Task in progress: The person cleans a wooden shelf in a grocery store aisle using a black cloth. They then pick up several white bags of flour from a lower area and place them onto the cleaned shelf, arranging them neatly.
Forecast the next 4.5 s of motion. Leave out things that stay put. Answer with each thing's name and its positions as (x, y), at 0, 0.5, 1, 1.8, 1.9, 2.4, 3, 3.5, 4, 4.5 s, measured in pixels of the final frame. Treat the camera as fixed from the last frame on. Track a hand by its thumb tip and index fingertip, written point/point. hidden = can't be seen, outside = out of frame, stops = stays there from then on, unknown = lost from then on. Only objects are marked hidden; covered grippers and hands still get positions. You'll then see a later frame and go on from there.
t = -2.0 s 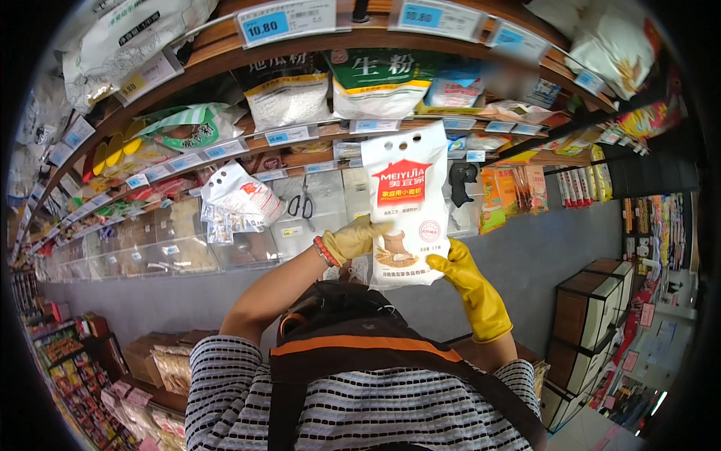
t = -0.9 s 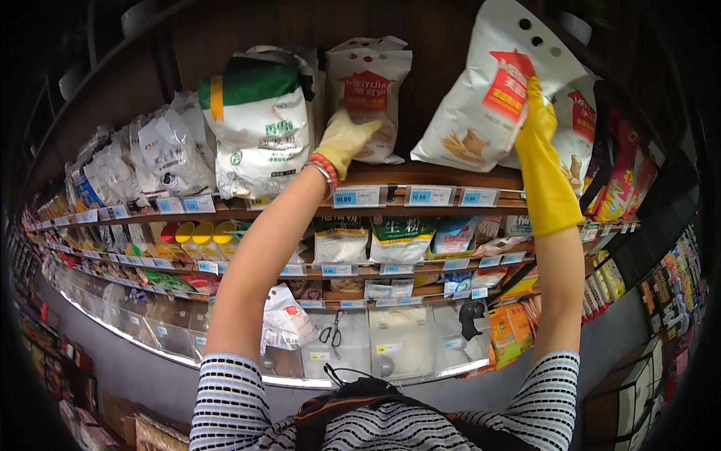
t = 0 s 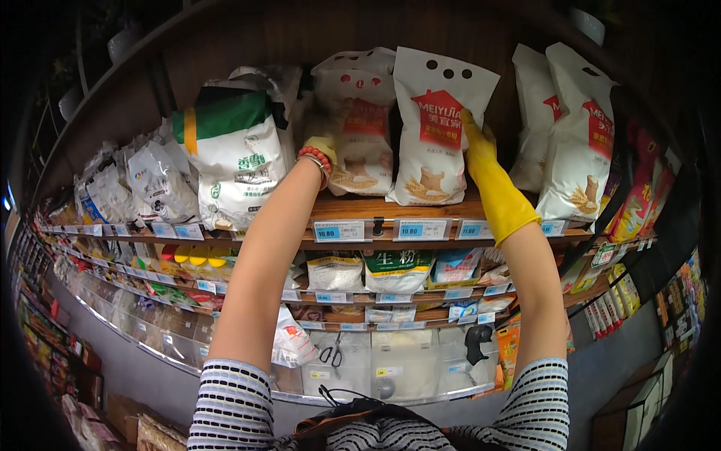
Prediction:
white flour bag with red house logo: (437, 126) (435, 125) (446, 134) (453, 142) (456, 140) (448, 140) (461, 163) stops
white flour bag with red house logo: (358, 124) (362, 126) (364, 129) (348, 145) (351, 146) (354, 164) stops
white flour bag with red house logo: (292, 336) (292, 336) (292, 336) (292, 336) (292, 336) (292, 336) (292, 336) (287, 332) (301, 346) (307, 353)
left hand: (347, 109)/(326, 105) (361, 73)/(353, 61) (335, 67)/(330, 68) (316, 66)/(301, 20) (337, 66)/(333, 8) (401, 118)/(406, 42) (269, 356)/(262, 352) (270, 329)/(253, 335) (282, 343)/(284, 345) (293, 342)/(296, 350)
right hand: (461, 109)/(460, 106) (473, 106)/(468, 107) (488, 118)/(482, 115) (500, 116)/(501, 104) (500, 118)/(498, 103) (482, 145)/(480, 131) (534, 249)/(527, 238) (492, 338)/(490, 329) (424, 365)/(422, 354) (327, 357)/(328, 329)

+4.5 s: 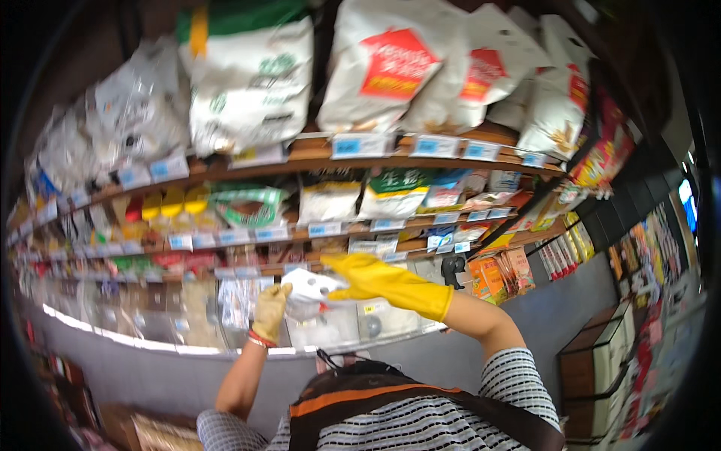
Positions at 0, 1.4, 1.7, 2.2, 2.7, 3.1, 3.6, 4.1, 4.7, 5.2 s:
white flour bag with red house logo: (473, 77) (446, 67) (459, 27) (477, 25) (434, 56) (479, 25) (474, 22) (532, 56) stops
white flour bag with red house logo: (385, 65) (385, 65) (385, 65) (385, 65) (385, 65) (385, 65) (385, 65) (385, 65) (385, 65) (362, 63)
white flour bag with red house logo: (313, 293) (519, 71) (466, 92) (457, 86) (486, 69) (461, 82) (437, 78) (448, 82) (443, 68) (431, 64)
left hand: (292, 286)/(295, 293) (466, 10)/(449, 4) (480, 11)/(466, 7) (482, 10)/(460, 6) (459, 3)/(452, 1) (478, 9)/(462, 9) (468, 6)/(443, 7) (484, 58)/(467, 21) outside (376, 90)/(371, 33)
right hand: (339, 293)/(335, 263) (578, 27)/(566, 38) (506, 42)/(490, 45) (499, 90)/(497, 81) (502, 69)/(497, 74) (480, 98)/(469, 84) (461, 106)/(445, 91) (509, 51)/(484, 41) (496, 48)/(486, 46) (464, 121)/(462, 85)

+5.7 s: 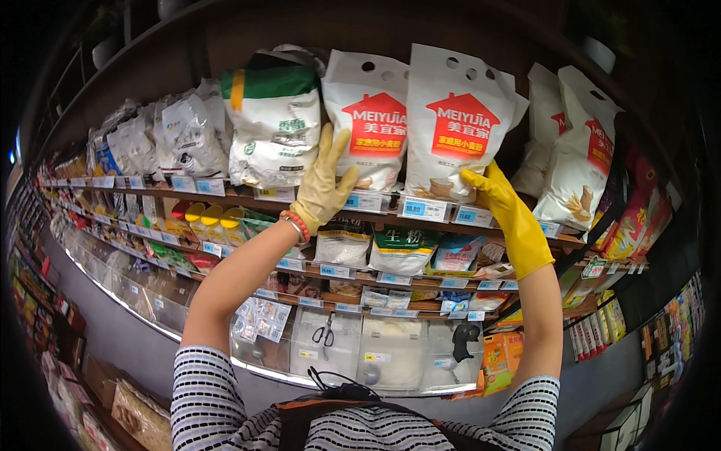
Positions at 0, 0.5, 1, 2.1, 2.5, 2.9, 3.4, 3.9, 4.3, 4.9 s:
white flour bag with red house logo: (372, 124) (373, 123) (379, 123) (371, 126) (375, 125) (385, 122) (393, 120) (385, 119) (361, 166) (361, 166)
white flour bag with red house logo: (457, 126) (458, 126) (460, 128) (457, 127) (453, 148) stops
left hand: (358, 168)/(342, 128) (360, 112)/(324, 87) (370, 75)/(360, 77) (368, 69)/(359, 47) (361, 71)/(343, 46) (357, 176)/(340, 141) (371, 183)/(345, 144) (361, 172)/(347, 143) (298, 292)/(299, 270) (263, 402)/(263, 404)
right hand: (465, 172)/(468, 150) (492, 113)/(528, 112) (493, 118)/(509, 111) (489, 131)/(507, 125) (418, 80)/(435, 34) (387, 73)/(399, 56) (393, 62)/(413, 48) (397, 56)/(397, 35) (436, 242)/(422, 219) (404, 446)/(413, 440)

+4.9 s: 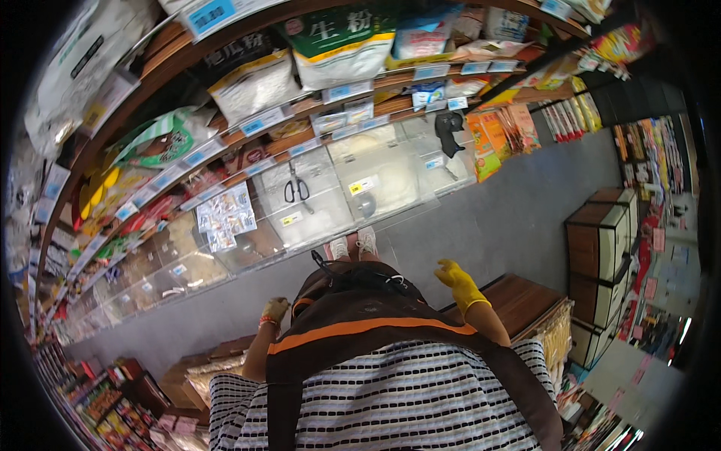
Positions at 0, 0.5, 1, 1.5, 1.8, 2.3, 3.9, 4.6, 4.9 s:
left hand: (286, 298)/(286, 298) (292, 228)/(292, 224) (282, 270)/(280, 267) (305, 282)/(302, 278) (274, 272)/(268, 263) (223, 149)/(219, 119) (228, 145)/(217, 123) (218, 156)/(202, 135) (211, 157)/(195, 136)
right hand: (434, 270)/(439, 259) (418, 270)/(422, 262) (425, 272)/(427, 265) (436, 267)/(437, 258) (427, 263)/(427, 255) (423, 264)/(425, 257) (431, 263)/(431, 255) (441, 184)/(448, 175) (441, 140)/(460, 127)

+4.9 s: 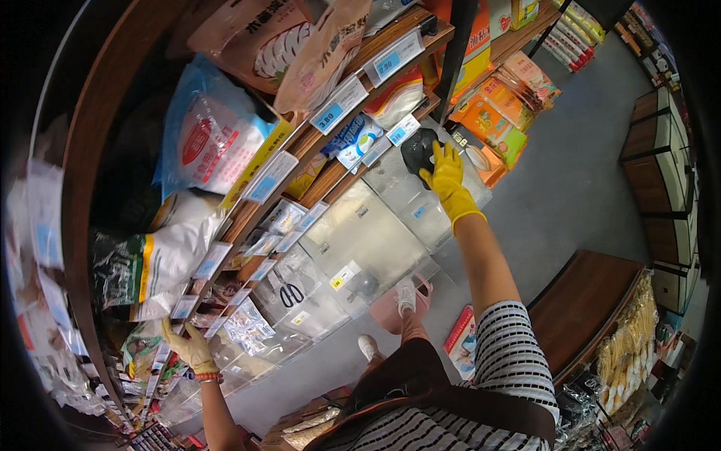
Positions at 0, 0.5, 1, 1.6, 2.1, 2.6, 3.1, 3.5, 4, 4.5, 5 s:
black cloth: (420, 153) (420, 157) (435, 152) (412, 131) (435, 77) (441, 82) (414, 114) (441, 20) (453, 70) (461, 112) (412, 110)
brown starch pouch: (323, 56) (323, 56) (323, 56) (323, 56) (323, 56) (318, 49) (271, 48) (278, 51) (290, 56) (307, 47) (280, 47)
left hand: (185, 324)/(164, 316) (183, 327)/(162, 322) (188, 327)/(168, 318) (196, 330)/(167, 315) (379, 122)/(402, 87) (374, 77)/(395, 37) (359, 58)/(359, 43) (366, 86)/(385, 53) (370, 92)/(388, 53) (378, 87)/(392, 52) (365, 90)/(378, 52)
right hand: (423, 172)/(438, 143) (412, 167)/(414, 147) (438, 131)/(443, 123) (412, 97)/(411, 80) (436, 53)/(445, 34) (437, 58)/(442, 36) (405, 75)/(399, 53) (453, 34)/(433, 8) (423, 17)/(418, 11) (459, 65)/(450, 47) (424, 76)/(419, 55)

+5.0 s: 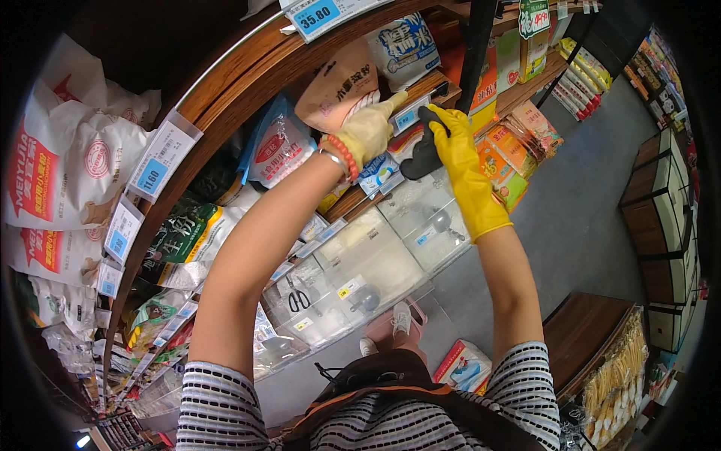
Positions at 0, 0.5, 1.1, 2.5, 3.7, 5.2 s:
black cloth: (424, 152) (431, 190) (438, 167) (360, 214) (339, 227) (373, 274)
left hand: (391, 134)/(404, 105) (360, 157)/(375, 120) (372, 147)/(389, 117) (382, 128)/(382, 118) (308, 190)/(315, 172) (337, 248)/(346, 226)
right hand: (435, 127)/(434, 110) (433, 170)/(428, 151) (428, 138)/(426, 110) (360, 187)/(358, 170) (339, 202)/(332, 181) (369, 259)/(361, 244)

